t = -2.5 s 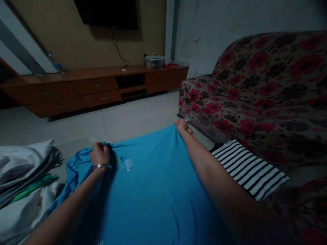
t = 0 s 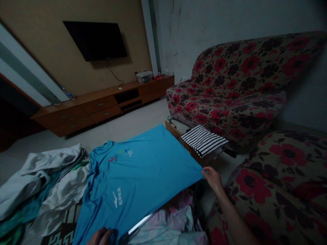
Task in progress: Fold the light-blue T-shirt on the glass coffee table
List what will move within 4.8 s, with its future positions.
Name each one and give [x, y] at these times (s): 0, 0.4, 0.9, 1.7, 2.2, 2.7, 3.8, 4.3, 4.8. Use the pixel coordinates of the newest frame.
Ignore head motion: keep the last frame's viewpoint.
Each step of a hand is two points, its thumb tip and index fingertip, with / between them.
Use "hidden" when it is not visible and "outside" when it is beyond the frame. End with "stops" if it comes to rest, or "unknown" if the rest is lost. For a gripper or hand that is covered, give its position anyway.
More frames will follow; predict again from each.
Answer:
light-blue T-shirt: [138, 177] [137, 182] [136, 186] [135, 194] [134, 184] [132, 184] [132, 173] [134, 174] [134, 175]
crumpled off-white garment: [61, 199] [61, 199] [61, 199] [71, 197] [62, 206] [53, 209] stops
right hand: [201, 171]/[203, 171] [203, 175]/[204, 173] [206, 178]/[207, 175] [125, 177]/[125, 178] [86, 185]/[86, 182] [74, 178]/[75, 177] [110, 148]/[111, 147] [113, 145]/[109, 146] [114, 142]/[114, 140]

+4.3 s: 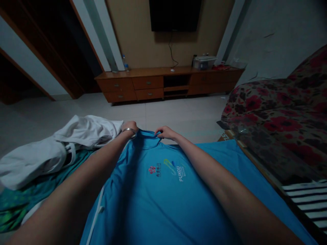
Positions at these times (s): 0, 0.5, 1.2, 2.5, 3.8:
right hand: [159, 137]/[155, 136] [160, 132]/[160, 129] [222, 136]/[216, 134] [234, 137]/[236, 139] [228, 145]/[228, 139]

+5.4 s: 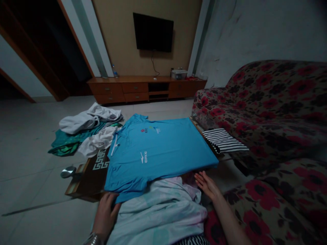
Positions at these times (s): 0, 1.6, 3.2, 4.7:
light-blue T-shirt: [157, 150] [160, 152] [154, 133] [148, 172]
left hand: [121, 201]/[119, 196] [111, 224]/[120, 218] unknown
right hand: [202, 173]/[200, 174] [223, 171]/[223, 167] [187, 114]/[188, 113] [202, 161]/[200, 162]

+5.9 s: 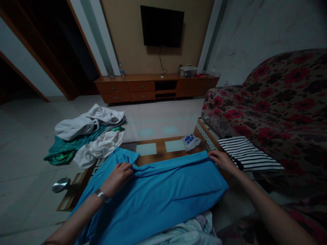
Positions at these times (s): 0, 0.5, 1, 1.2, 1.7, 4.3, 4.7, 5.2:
light-blue T-shirt: [153, 194] [155, 189] [151, 193] [151, 202] outside [171, 144] [171, 145] [166, 148]
left hand: [131, 175]/[132, 178] [131, 174]/[133, 174] [129, 171]/[127, 171] [125, 171]/[123, 171] [84, 189]/[86, 177] [159, 139]/[159, 134] [159, 144]/[157, 136] [159, 144]/[156, 136]
right hand: [210, 157]/[207, 157] [204, 152]/[201, 148] [212, 153]/[211, 152] [223, 157]/[219, 152] [288, 178]/[275, 170] [195, 129]/[194, 125] [200, 132]/[200, 128] [203, 139]/[203, 135]

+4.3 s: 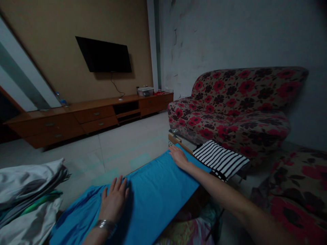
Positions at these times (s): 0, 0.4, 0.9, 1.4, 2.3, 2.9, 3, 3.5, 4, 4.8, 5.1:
light-blue T-shirt: [143, 199] [144, 197] [138, 210] [136, 219] [136, 219] [136, 219] [136, 219] [136, 219] [136, 219] outside outside
folded black-and-white striped garment: [220, 159] [220, 159] [220, 159] [218, 155] [224, 155] [220, 154] [220, 154] [217, 165] stops
left hand: [126, 190]/[125, 180] [128, 197]/[123, 184] [129, 197]/[123, 185] [128, 198]/[122, 185] [127, 198]/[122, 186] [127, 198]/[122, 186] [126, 198]/[122, 186] [126, 199]/[122, 188] [95, 236]/[98, 220] outside outside
right hand: [169, 153]/[168, 148] [175, 154]/[175, 149] [181, 162]/[180, 156] [219, 171]/[215, 163] [200, 149]/[201, 149] [199, 156]/[200, 151] [206, 160]/[206, 153] [227, 176]/[222, 168] [224, 182]/[217, 174] outside outside

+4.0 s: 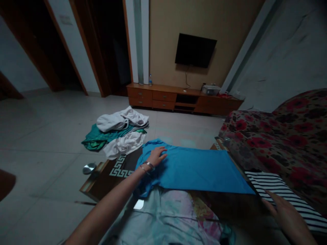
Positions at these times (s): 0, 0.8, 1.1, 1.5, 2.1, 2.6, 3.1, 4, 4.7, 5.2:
light-blue T-shirt: [192, 170] [179, 170] [174, 172] [173, 173] [177, 172] [178, 173] [175, 173] [170, 172] stops
left hand: [166, 155]/[166, 151] [139, 200]/[144, 185] [130, 198]/[133, 185] [124, 198]/[127, 190] [133, 181]/[134, 178] [130, 184]/[133, 182] [128, 185]/[132, 183] [128, 185]/[132, 184] [127, 186]/[131, 185] [126, 187]/[130, 187]
right hand: [265, 201]/[261, 192] [141, 158]/[142, 158] [142, 150]/[141, 151] [140, 152]/[140, 153] [141, 153]/[139, 154] [142, 147]/[142, 145] [154, 135]/[155, 135] [144, 140]/[143, 139] [147, 137]/[146, 138] [143, 143]/[143, 143]

